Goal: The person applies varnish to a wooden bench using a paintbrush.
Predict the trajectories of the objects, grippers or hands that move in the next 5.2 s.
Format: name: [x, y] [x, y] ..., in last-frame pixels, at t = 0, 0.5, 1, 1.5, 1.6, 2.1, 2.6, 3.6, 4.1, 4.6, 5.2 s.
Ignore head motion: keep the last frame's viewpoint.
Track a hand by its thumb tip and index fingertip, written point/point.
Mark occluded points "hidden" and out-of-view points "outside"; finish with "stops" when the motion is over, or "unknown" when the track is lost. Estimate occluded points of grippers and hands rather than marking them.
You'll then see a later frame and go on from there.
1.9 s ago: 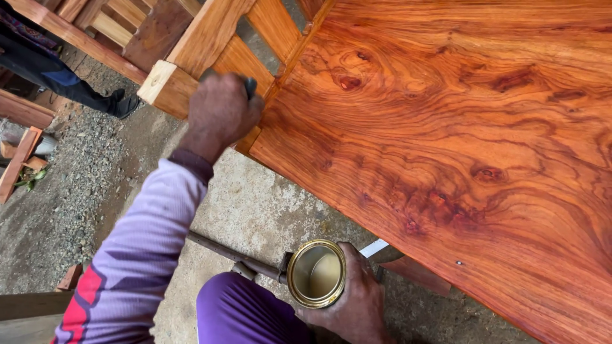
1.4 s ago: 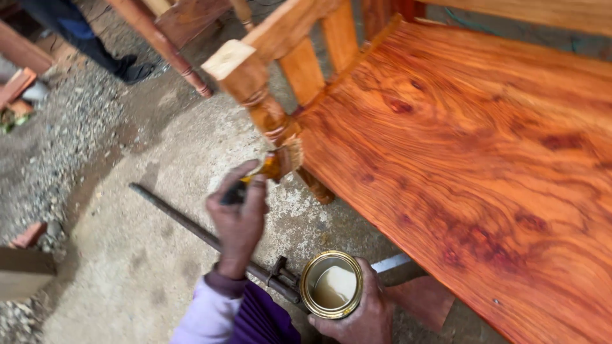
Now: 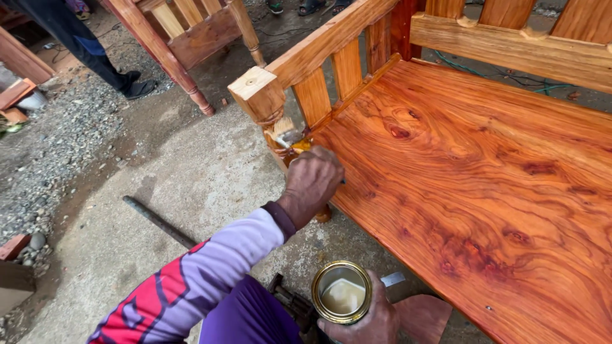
paintbrush with yellow and black handle: [300, 146] [283, 154] [241, 164] [251, 166] [243, 159] [275, 161] [318, 120] [343, 97] [341, 107] [315, 105] [296, 145]
open metal varnish can: [341, 293] [350, 302] [354, 303] [353, 300] [354, 295] [349, 295] [349, 299] [348, 296] [346, 296] [346, 298] [348, 304]
left hand: [323, 166]/[314, 166] [313, 162]/[303, 169] [259, 182]/[253, 172] [259, 186]/[256, 172] [255, 184]/[252, 171] [286, 189]/[284, 171] [318, 123]/[306, 122] [336, 106]/[328, 100] [335, 116]/[325, 110] [319, 106]/[311, 105] [302, 158]/[293, 159]
right hand: [326, 324]/[369, 271] [334, 333]/[378, 281] [337, 337]/[372, 284] [338, 328]/[377, 275] [337, 327]/[375, 277] [332, 324]/[378, 273] [327, 327]/[374, 273] [329, 321]/[376, 269] [329, 325]/[378, 271] [327, 328]/[377, 271] [326, 333]/[381, 281]

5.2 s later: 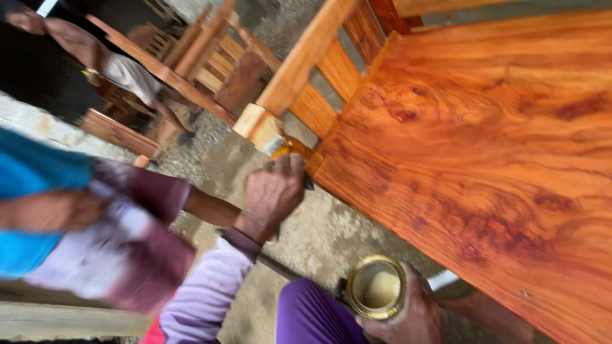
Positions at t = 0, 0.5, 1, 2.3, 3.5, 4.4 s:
paintbrush with yellow and black handle: [285, 153] [284, 168] [272, 155] [295, 135] [308, 96] [279, 74]
open metal varnish can: [377, 288] [384, 286] [387, 279] [390, 276] [392, 282] [383, 283]
left hand: [293, 162]/[286, 166] [290, 179]/[287, 178] [292, 168]/[281, 159] [316, 145]/[305, 145] [343, 93]/[332, 104] [292, 59]/[282, 58]
right hand: [362, 319]/[403, 260] [370, 315]/[411, 253] [374, 311]/[410, 248] [374, 307]/[415, 245] [380, 313]/[415, 250] [373, 315]/[410, 251]

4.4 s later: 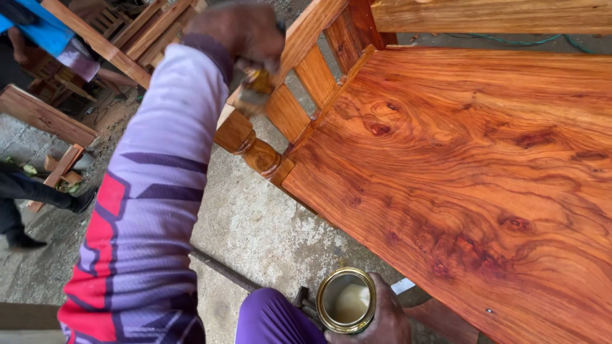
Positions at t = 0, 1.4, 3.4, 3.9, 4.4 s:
paintbrush with yellow and black handle: [256, 78] [287, 154] [183, 198] [189, 195] [201, 179]
open metal varnish can: [346, 301] [352, 300] hidden hidden [337, 338]
left hand: [272, 64]/[262, 62] [284, 155]/[269, 166] [180, 214]/[183, 207] [188, 210]/[189, 203] [200, 193]/[202, 185]

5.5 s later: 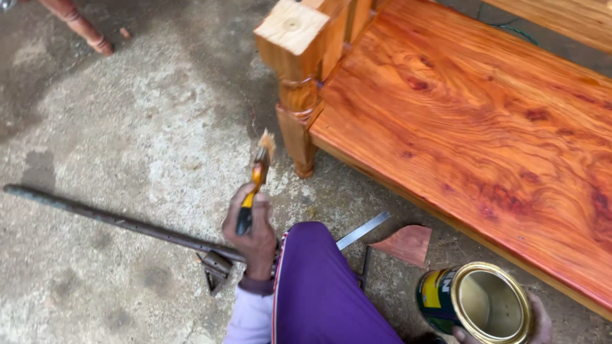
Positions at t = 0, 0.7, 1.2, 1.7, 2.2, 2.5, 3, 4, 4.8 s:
paintbrush with yellow and black handle: [256, 180] [257, 164] [253, 163] [263, 172] [275, 188] [277, 173] [281, 185] [311, 180] [312, 185]
open metal varnish can: [475, 302] [482, 331] [492, 343] [499, 342] [486, 329] [480, 321] [465, 312] [444, 285] [441, 287]
left hand: [263, 195]/[259, 185] [257, 178]/[257, 169] [249, 183]/[251, 170] [259, 187]/[263, 178] [271, 198]/[271, 189] [274, 192]/[274, 183] [284, 197]/[281, 188] [318, 191]/[309, 182] [322, 192]/[311, 184]
right hand: [457, 324]/[510, 285] outside/[602, 331] outside outside [548, 336]/[542, 323] [537, 330]/[533, 314] [488, 321]/[507, 295] [428, 312]/[477, 265] [429, 315]/[451, 264]

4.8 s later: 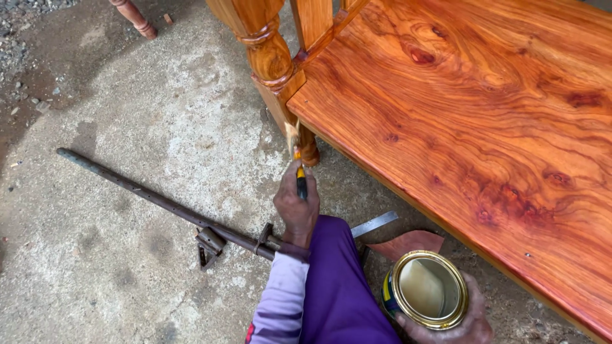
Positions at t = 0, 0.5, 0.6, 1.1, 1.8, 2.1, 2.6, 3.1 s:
paintbrush with yellow and black handle: [297, 160] [279, 146] [285, 151] [298, 166] [296, 156] [305, 161] [302, 151] [282, 182]
open metal varnish can: [426, 290] [425, 294] [425, 294] [423, 289] [414, 287] stops
left hand: [306, 168]/[296, 158] [292, 156]/[284, 146] [296, 163]/[287, 153] [297, 168]/[296, 158] [294, 178]/[299, 162] [309, 175]/[311, 162] [305, 177]/[305, 156] [278, 184]/[277, 178]
right hand: [406, 318]/[443, 267] [401, 319]/[456, 272] [401, 318]/[458, 273] [399, 314]/[458, 275] [391, 310]/[452, 272] stops

